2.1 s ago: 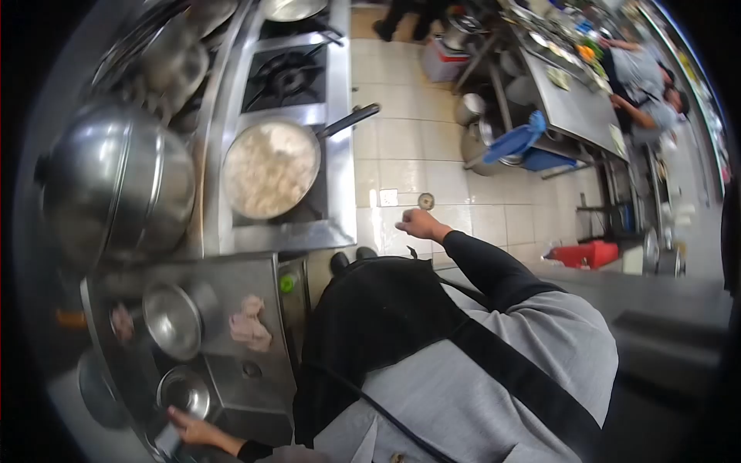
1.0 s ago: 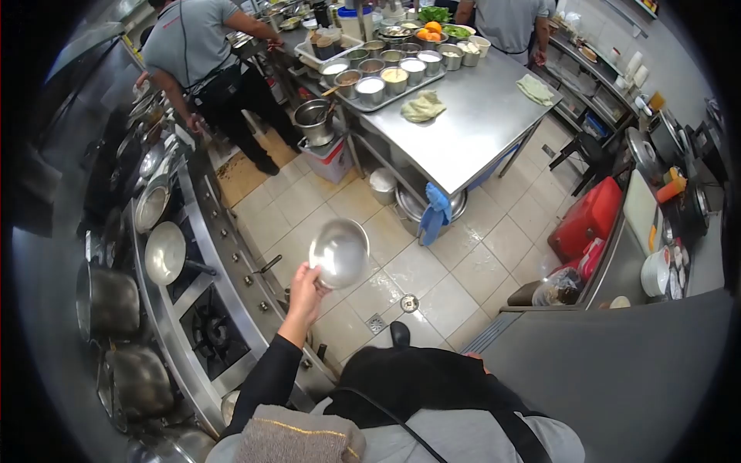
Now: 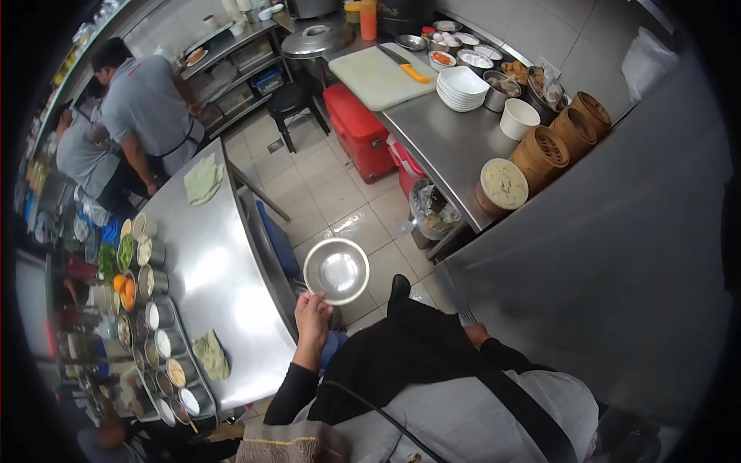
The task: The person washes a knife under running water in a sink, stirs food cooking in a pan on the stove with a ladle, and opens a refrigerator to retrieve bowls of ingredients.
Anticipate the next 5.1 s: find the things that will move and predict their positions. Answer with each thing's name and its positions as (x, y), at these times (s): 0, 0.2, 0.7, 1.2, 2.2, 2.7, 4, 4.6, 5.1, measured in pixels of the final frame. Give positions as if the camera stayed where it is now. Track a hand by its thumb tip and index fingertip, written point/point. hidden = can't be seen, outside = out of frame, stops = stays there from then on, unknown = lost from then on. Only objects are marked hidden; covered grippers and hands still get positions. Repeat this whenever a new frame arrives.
small steel bowl: (336, 271) (338, 195) (396, 42) (411, 40) (411, 40) hidden hidden hidden hidden
chef's knife with orange handle: (402, 63) (402, 63) (402, 63) (402, 63) (412, 268) (444, 404) outside outside (624, 430)
left hand: (319, 293)/(315, 294) (325, 215)/(319, 208) (383, 43)/(379, 43) (391, 34)/(391, 35) (430, 152)/(434, 154) (479, 327)/(477, 328) (593, 443)/(596, 440) (644, 427)/(641, 426) (635, 430)/(636, 427)
right hand: (460, 335)/(462, 334) (454, 312)/(453, 315) (435, 253)/(436, 258) (406, 65)/(408, 65) (358, 272)/(363, 286) (405, 386)/(397, 376) outside outside (623, 435)/(623, 437)

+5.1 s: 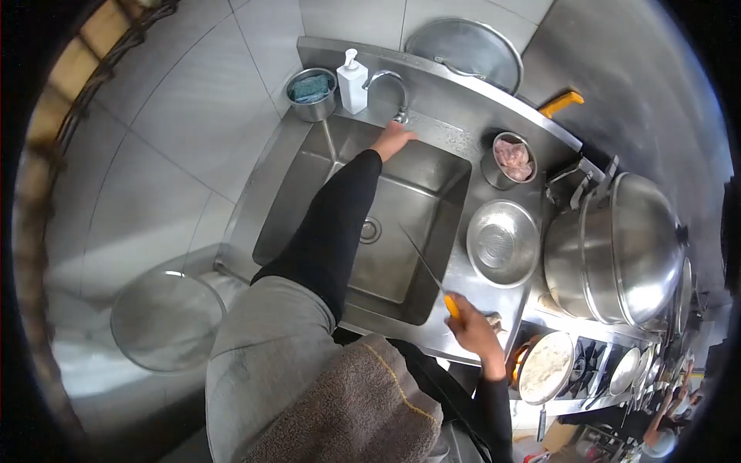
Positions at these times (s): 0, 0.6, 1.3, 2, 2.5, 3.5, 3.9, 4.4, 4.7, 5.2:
chef's knife with orange handle: (432, 272) (361, 137) (322, 177) (382, 162) (389, 170) (347, 186) (367, 203) (367, 231) (351, 239) (343, 210)
blue-green sponge: (309, 88) (309, 88) (302, 89) (381, 148) (385, 155) (362, 208) (358, 215) (405, 188) (342, 233) (339, 229)
left hand: (406, 133)/(398, 129) (362, 135)/(360, 118) (310, 171)/(305, 169) (379, 174)/(377, 165) (385, 187)/(382, 172) (363, 202)/(371, 202) (354, 228)/(360, 234) (336, 247)/(344, 257) (332, 261)/(326, 247) (342, 233)/(352, 238)
right hand: (449, 318)/(452, 294) (369, 137)/(371, 133) (308, 88)/(312, 79) (385, 158)/(382, 142) (395, 163)/(397, 150) (366, 216)/(370, 201) (361, 215)/(367, 200) (409, 200)/(408, 190) (370, 228)/(365, 223) (344, 245)/(350, 233)

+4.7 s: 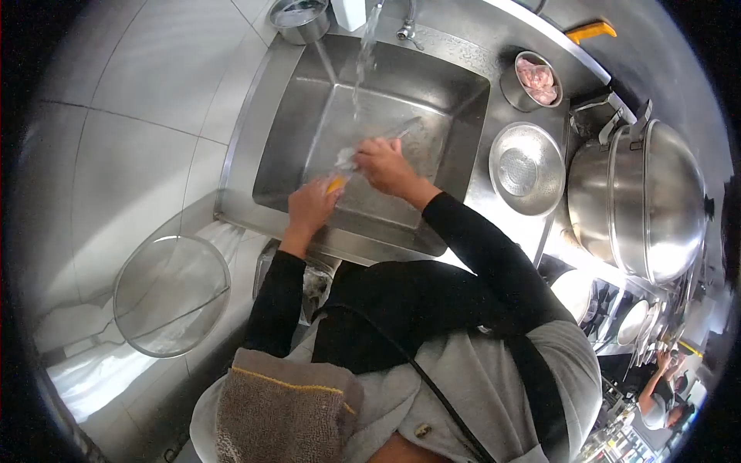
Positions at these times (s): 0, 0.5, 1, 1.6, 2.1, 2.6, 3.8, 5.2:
chef's knife with orange handle: (359, 166) (349, 133) (347, 131) (379, 87) (361, 83) (341, 79) (340, 74) (413, 95)
blue-green sponge: (348, 159) (347, 154) (324, 47) (295, 10) stops
left hand: (338, 191)/(332, 176) (348, 159)/(360, 163) (347, 144)/(350, 146) (380, 56)/(375, 50) (347, 34)/(346, 32) (349, 65)/(362, 66) (346, 70)/(348, 74) (381, 47)/(380, 47)
right hand: (379, 151)/(373, 146) (351, 172)/(357, 159) (321, 43)/(327, 46) (368, 34)/(367, 28) (350, 48)/(355, 32) (359, 36)/(363, 29) (360, 45)/(362, 42) (421, 134)/(438, 131)

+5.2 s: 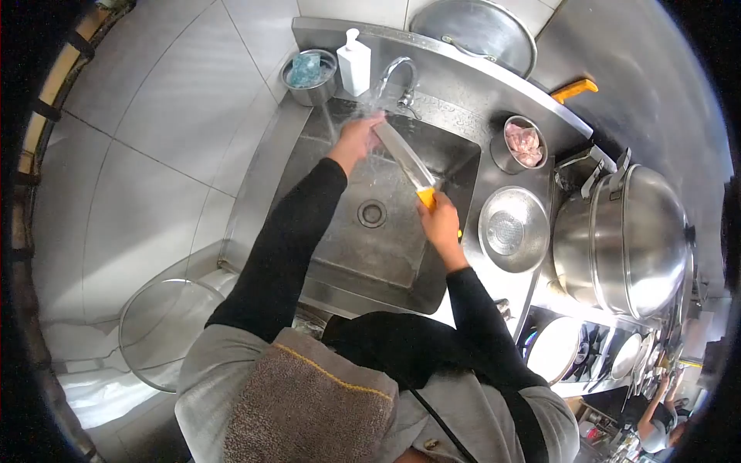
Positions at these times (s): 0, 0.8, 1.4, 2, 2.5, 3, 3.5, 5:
chef's knife with orange handle: (411, 166) (353, 136) (369, 128) (411, 173) (424, 249) (464, 275) (553, 408) outside
left hand: (384, 117)/(382, 117) (345, 132)/(349, 135) (372, 127)/(374, 132) (371, 106)/(371, 111) (393, 146)/(392, 141) (382, 214)/(382, 212) (461, 320)/(470, 308) outside
right hand: (417, 203)/(433, 199) (362, 131)/(367, 128) (392, 145)/(402, 136) (420, 207)/(432, 205) (432, 276)/(434, 273) (466, 320)/(466, 325) (532, 426)/(524, 430) outside

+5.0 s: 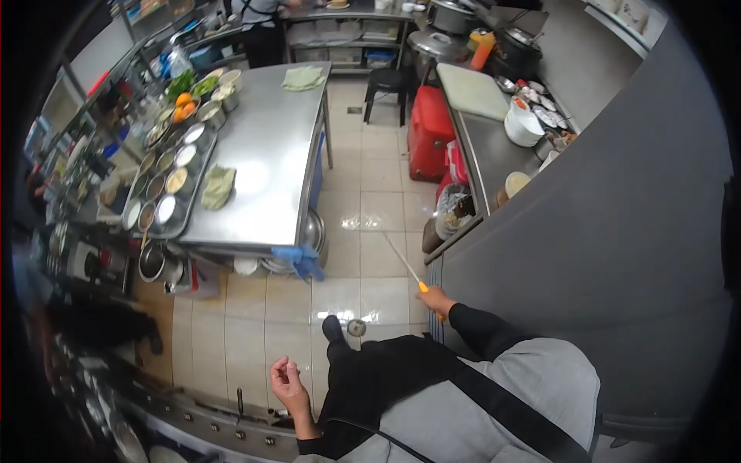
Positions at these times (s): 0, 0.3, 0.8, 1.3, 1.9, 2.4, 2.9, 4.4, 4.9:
chef's knife with orange handle: (409, 267) (416, 262) (446, 173) (463, 106) (483, 96) stops
steel ladle with hooked handle: hidden hidden hidden (541, 38) (541, 38) (541, 38) (541, 38) (525, 36) (515, 22)
left hand: (288, 365)/(288, 361) (259, 274)/(259, 272) (346, 160)/(346, 161) (364, 118)/(361, 119) (411, 38)/(407, 38) (492, 19)/(493, 19) (507, 28)/(508, 28) (519, 16)/(520, 16) (517, 17)/(519, 17)
right hand: (416, 297)/(424, 303) (413, 289)/(421, 287) (434, 189)/(446, 185) (453, 108)/(463, 106) (475, 74)/(482, 77) (474, 65)/(476, 66) (490, 56)/(490, 59) (533, 30)/(532, 34) (515, 19)/(516, 20)

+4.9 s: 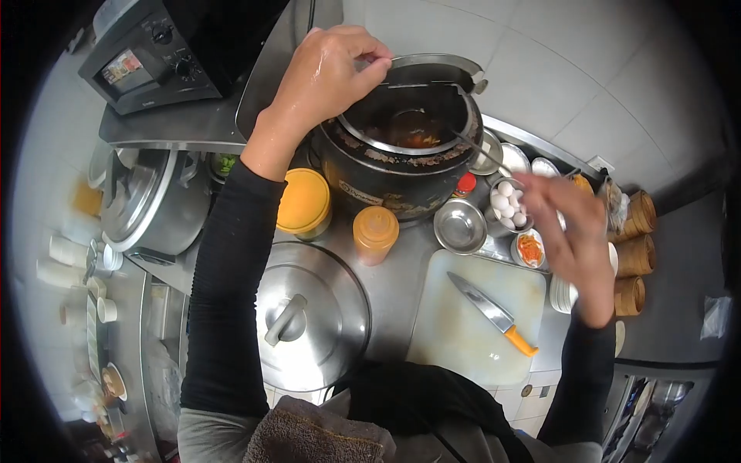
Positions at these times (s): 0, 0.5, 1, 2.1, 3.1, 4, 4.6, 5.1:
hinged steel soup kettle lid: (411, 72) (415, 109) (559, 228) hidden hidden hidden hidden hidden
steel ladle with hooked handle: (484, 154) (514, 102) hidden hidden hidden hidden hidden hidden
left hand: (383, 64)/(381, 55) (394, 164)/(393, 150) (482, 365)/(498, 355) (502, 389)/(499, 388) (595, 381)/(593, 380) (609, 381)/(606, 382) (614, 394)/(612, 393) (661, 370)/(663, 366)
right hand: (536, 187)/(528, 178) (531, 90)/(527, 102) (483, 405)/(481, 405) outside (626, 440)/(623, 440) (639, 428)/(635, 429) (666, 428)/(666, 428) unknown

